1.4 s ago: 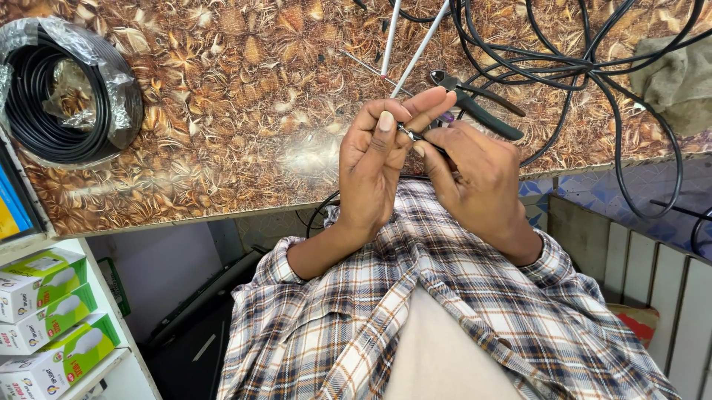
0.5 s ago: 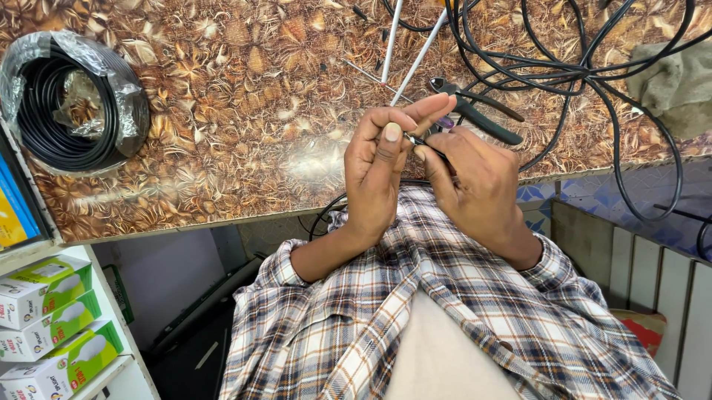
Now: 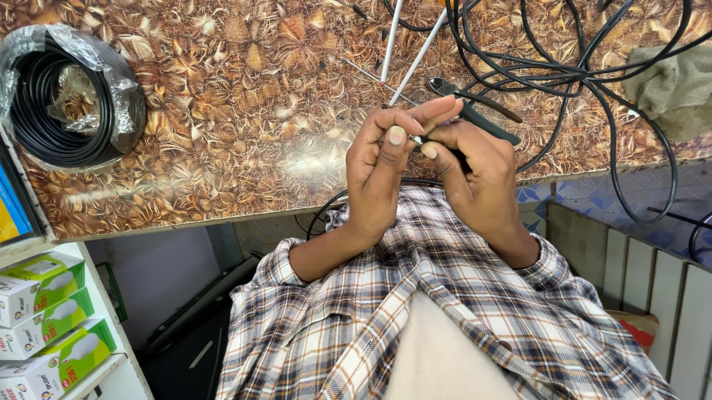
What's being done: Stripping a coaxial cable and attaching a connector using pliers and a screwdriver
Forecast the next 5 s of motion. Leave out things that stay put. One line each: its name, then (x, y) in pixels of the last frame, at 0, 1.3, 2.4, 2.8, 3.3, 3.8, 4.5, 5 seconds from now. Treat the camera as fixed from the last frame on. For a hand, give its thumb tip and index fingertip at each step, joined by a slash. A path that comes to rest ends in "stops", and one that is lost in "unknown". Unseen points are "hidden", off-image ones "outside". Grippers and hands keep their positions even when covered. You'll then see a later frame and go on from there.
left hand: (399, 132)/(417, 133) (404, 131)/(415, 117) (403, 139)/(426, 112) (404, 137)/(429, 112) (399, 141)/(424, 126) (407, 144)/(434, 128) (408, 137)/(414, 113) (416, 149)/(422, 121)
right hand: (429, 149)/(426, 142) (421, 150)/(422, 130) (437, 145)/(431, 128) (437, 139)/(427, 126) (439, 150)/(432, 141) (441, 149)/(434, 142) (424, 143)/(422, 125) (427, 146)/(420, 134)

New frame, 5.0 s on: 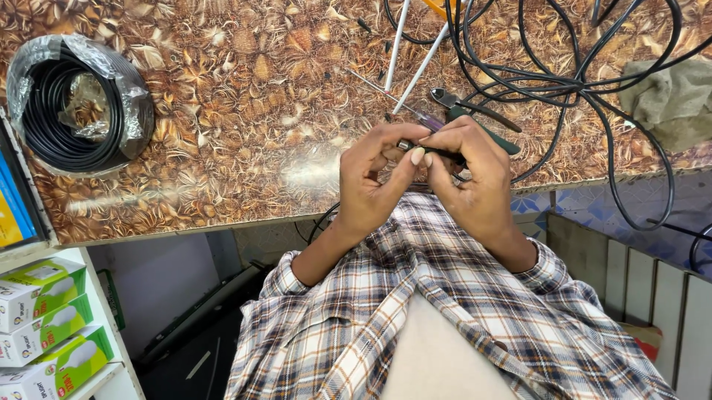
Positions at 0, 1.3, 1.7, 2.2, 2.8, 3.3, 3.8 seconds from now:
black coaxial cable with metal connector: (424, 150) (424, 157) (426, 147) (421, 144) (421, 157) (437, 168) (451, 187)
left hand: (418, 155)/(424, 128) (410, 159)/(423, 147) (417, 158)/(422, 137) (409, 152)/(417, 131) (419, 162)/(427, 145) (432, 170)/(440, 156) (446, 197)/(452, 178)
right hand: (428, 152)/(422, 140) (421, 156)/(422, 150) (430, 148)/(430, 141) (424, 151)/(416, 148) (436, 161)/(429, 160) (453, 162)/(441, 157) (465, 186)/(454, 189)

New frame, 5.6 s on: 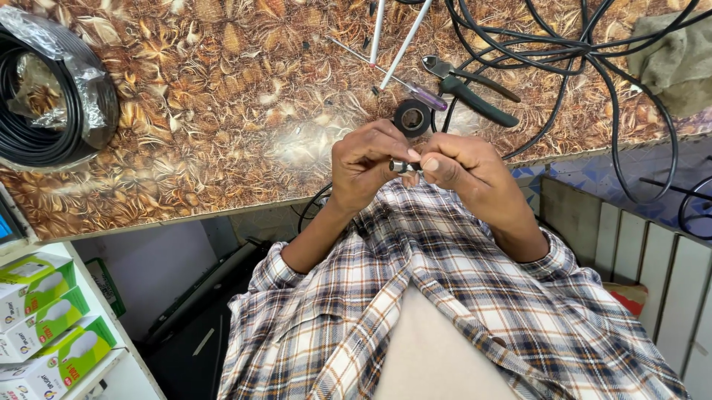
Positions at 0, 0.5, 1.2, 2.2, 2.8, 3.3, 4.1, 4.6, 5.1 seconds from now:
black coaxial cable with metal connector: (409, 167) (403, 177) (416, 163) (418, 145) (421, 156) (410, 144) (414, 139) (432, 150) (426, 129)
green-handled cutting pliers: (465, 87) (465, 87) (465, 87) (465, 87) (465, 87) (464, 83) (493, 93) (600, 107) (508, 60)
left hand: (402, 166)/(409, 151) (397, 176)/(406, 163) (412, 166)/(412, 154) (409, 142)/(414, 136) (413, 148)/(411, 151) (402, 130)/(399, 147) (402, 123)/(394, 145) (426, 138)/(414, 159) (416, 119)/(418, 129)
right hand: (425, 152)/(428, 180) (414, 169)/(429, 187) (428, 162)/(430, 153) (421, 145)/(421, 137) (422, 162)/(429, 144) (462, 110)/(461, 107) (497, 115)/(522, 98) outside/(694, 55) (519, 28)/outside

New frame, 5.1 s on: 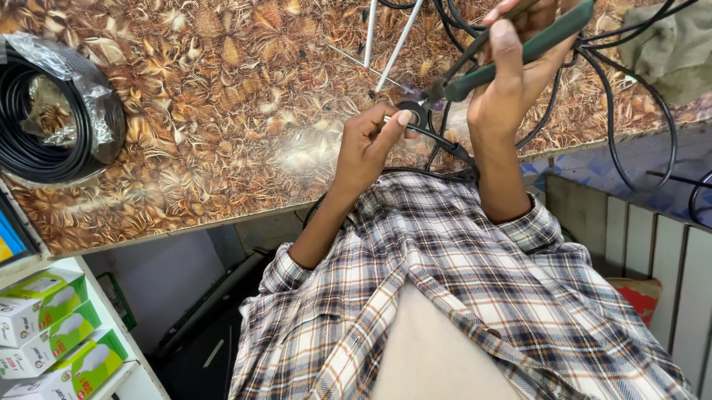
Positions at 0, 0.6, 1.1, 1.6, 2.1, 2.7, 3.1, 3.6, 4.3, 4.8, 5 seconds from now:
green-handled cutting pliers: (495, 58) (516, 59) (503, 101) (499, 98) (501, 97) (502, 102) (506, 106) (507, 109) (491, 133) (478, 149) (479, 143)
left hand: (406, 119)/(409, 129) (396, 111)/(397, 126) (411, 109)/(411, 125) (410, 111)/(412, 127) (411, 113)/(415, 128) (415, 117)/(419, 131) (418, 116)/(422, 132) (417, 130)/(425, 119) (412, 131)/(421, 127) (413, 128)/(425, 132) (414, 125)/(424, 130)
right hand: (499, 26)/outside (522, 41)/outside (497, 111)/(581, 56) (505, 101)/(574, 49) (521, 96)/(605, 41) (528, 98)/(608, 40) (537, 89)/(612, 32) (543, 99)/(613, 39) (515, 140)/(583, 82) (487, 161)/(546, 107) (495, 152)/(550, 94)

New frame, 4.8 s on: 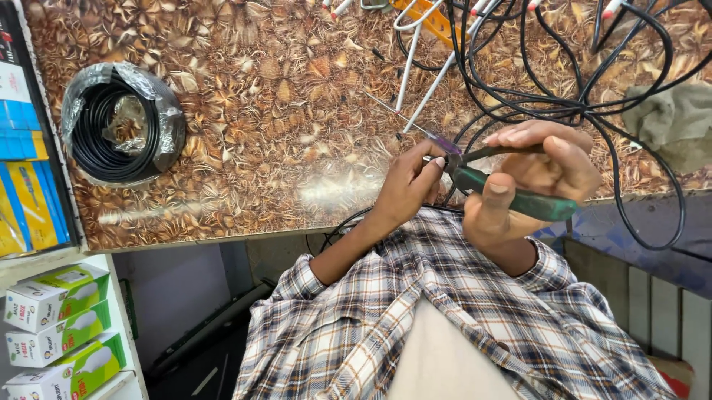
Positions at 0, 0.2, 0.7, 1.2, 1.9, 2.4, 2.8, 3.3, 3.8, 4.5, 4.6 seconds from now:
black coaxial cable with metal connector: (438, 160) (437, 160) (439, 158) (440, 161) (440, 161) (442, 160) (441, 160) (440, 162) (387, 188) (336, 176) (363, 190)
green-handled cutting pliers: (501, 172) (500, 169) (501, 178) (513, 172) (505, 160) (503, 164) (507, 154) (508, 160) (488, 138) (488, 141) (472, 138)
left hand: (437, 162)/(448, 167) (439, 159)/(447, 165) (439, 159)/(448, 162) (444, 161)/(454, 164) (444, 160)/(453, 162) (444, 161)/(454, 161) (444, 162)/(453, 162) (444, 163)/(456, 162) (376, 186)/(387, 179) (319, 175)/(327, 170) (307, 168)/(317, 163)
right hand: (508, 184)/(559, 144) (514, 178)/(562, 135) (508, 190)/(552, 144) (496, 173)/(540, 139) (496, 166)/(527, 130) (478, 168)/(504, 128) (481, 155)/(502, 117) (499, 152)/(538, 119) (470, 138)/(481, 102) (433, 121)/(441, 105) (415, 130)/(428, 114)

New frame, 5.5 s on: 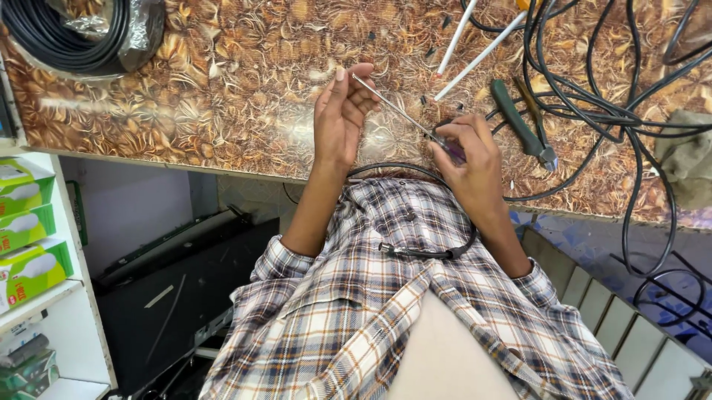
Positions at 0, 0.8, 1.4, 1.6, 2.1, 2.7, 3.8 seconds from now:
black coaxial cable with metal connector: (405, 252) (405, 252) (405, 252) (405, 252) (414, 267) (431, 104) (447, 69)
purple-handled screwdriver: (414, 123) (416, 126) (416, 129) (417, 131) (470, 106) (579, 119) (594, 162)
left hand: (341, 75)/(365, 68) (344, 81)/(355, 76) (346, 79)/(353, 75) (343, 80)/(363, 75) (422, 269)/(446, 291) (440, 123)/(455, 77) (443, 90)/(475, 72)
right hand: (432, 146)/(440, 133) (434, 151)/(443, 138) (440, 160)/(439, 142) (440, 162)/(443, 147) (495, 143)/(493, 134) (585, 184)/(635, 167) (672, 221)/(682, 198)

